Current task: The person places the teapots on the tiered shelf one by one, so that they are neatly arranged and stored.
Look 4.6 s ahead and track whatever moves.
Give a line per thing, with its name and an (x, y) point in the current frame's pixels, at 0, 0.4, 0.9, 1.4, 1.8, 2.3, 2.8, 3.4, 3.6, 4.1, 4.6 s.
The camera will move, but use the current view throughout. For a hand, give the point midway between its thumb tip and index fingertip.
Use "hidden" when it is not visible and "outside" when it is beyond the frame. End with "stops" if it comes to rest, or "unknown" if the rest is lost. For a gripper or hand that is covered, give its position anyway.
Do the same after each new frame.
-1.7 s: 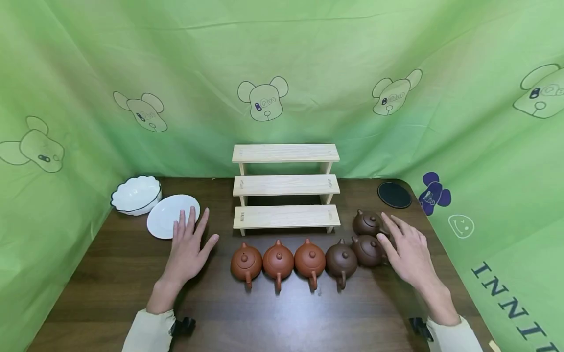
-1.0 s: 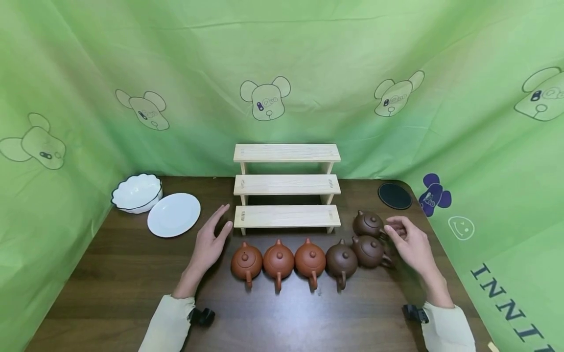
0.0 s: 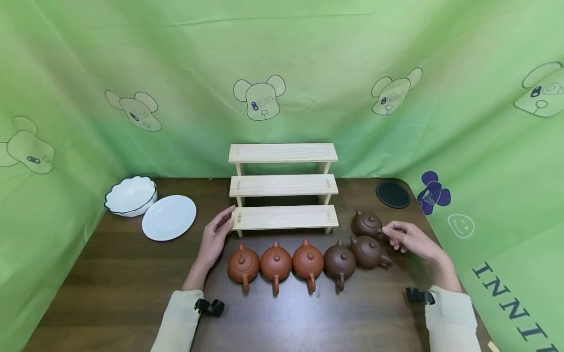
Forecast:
dark brown clay teapot: (366, 224) (366, 224) (366, 223) (370, 215) (373, 204) (365, 201) (349, 203) (321, 196) (315, 190) (292, 177) (278, 161)
right hand: (390, 235) (387, 238) (387, 238) (390, 228) (391, 218) (379, 215) (364, 218) (335, 211) (328, 204) (304, 191) (285, 174)

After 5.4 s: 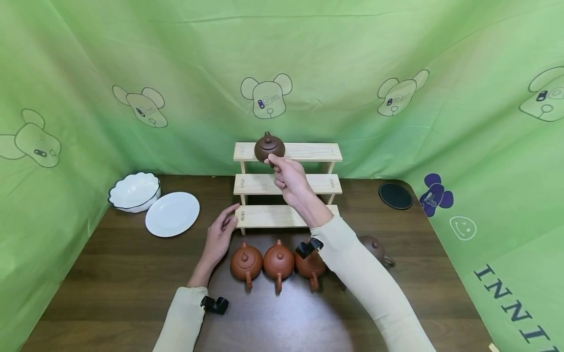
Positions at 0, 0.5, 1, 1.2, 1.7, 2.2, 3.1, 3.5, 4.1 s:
right hand: (271, 158) (266, 152) (264, 149) (264, 150) (264, 150) (269, 152) (291, 171) (301, 186) (320, 197)

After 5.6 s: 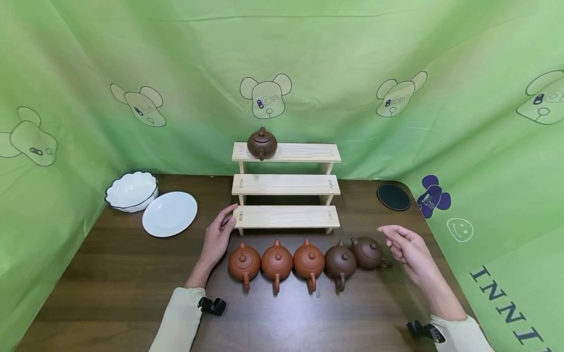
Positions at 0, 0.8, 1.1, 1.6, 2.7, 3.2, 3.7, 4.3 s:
dark brown clay teapot: (368, 252) (368, 252) (368, 252) (369, 253) (373, 250) (375, 236) (372, 220) (365, 202)
right hand: (386, 232) (395, 259) (394, 265) (390, 269) (394, 265) (393, 251) (386, 236) (376, 215)

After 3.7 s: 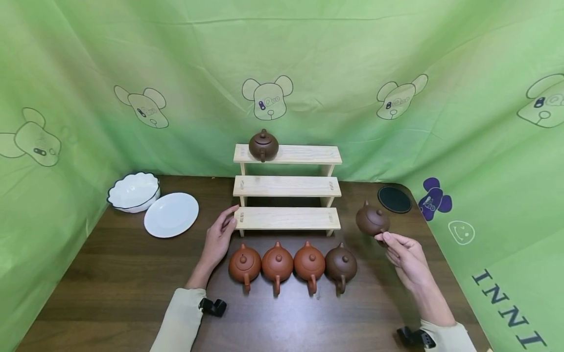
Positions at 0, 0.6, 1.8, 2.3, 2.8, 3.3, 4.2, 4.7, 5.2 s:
dark brown clay teapot: (373, 220) (365, 202) (332, 163) (323, 153) (317, 148) (314, 146) stops
right hand: (387, 238) (377, 216) (340, 174) (329, 161) (320, 156) (317, 152) (313, 152) (314, 153) (317, 154)

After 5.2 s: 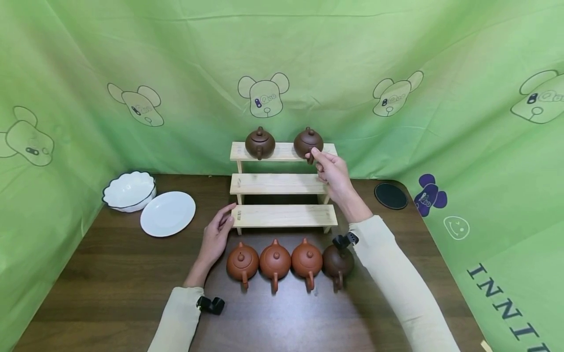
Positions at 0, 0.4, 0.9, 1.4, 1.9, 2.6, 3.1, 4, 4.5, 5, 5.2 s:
right hand: (314, 152) (322, 156) (333, 167) (337, 190) (342, 217) (355, 254) (356, 275) (339, 286) (343, 285) (347, 280) (349, 276)

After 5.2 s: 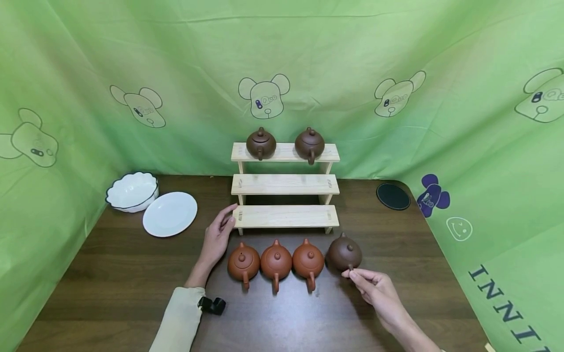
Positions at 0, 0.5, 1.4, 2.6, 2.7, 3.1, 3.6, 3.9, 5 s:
dark brown clay teapot: (345, 254) (345, 240) (323, 213) (277, 194) (276, 192) (272, 186) (267, 182) stops
right hand: (351, 277) (352, 262) (328, 234) (280, 210) (277, 208) (270, 199) (264, 195) (261, 193) (269, 195)

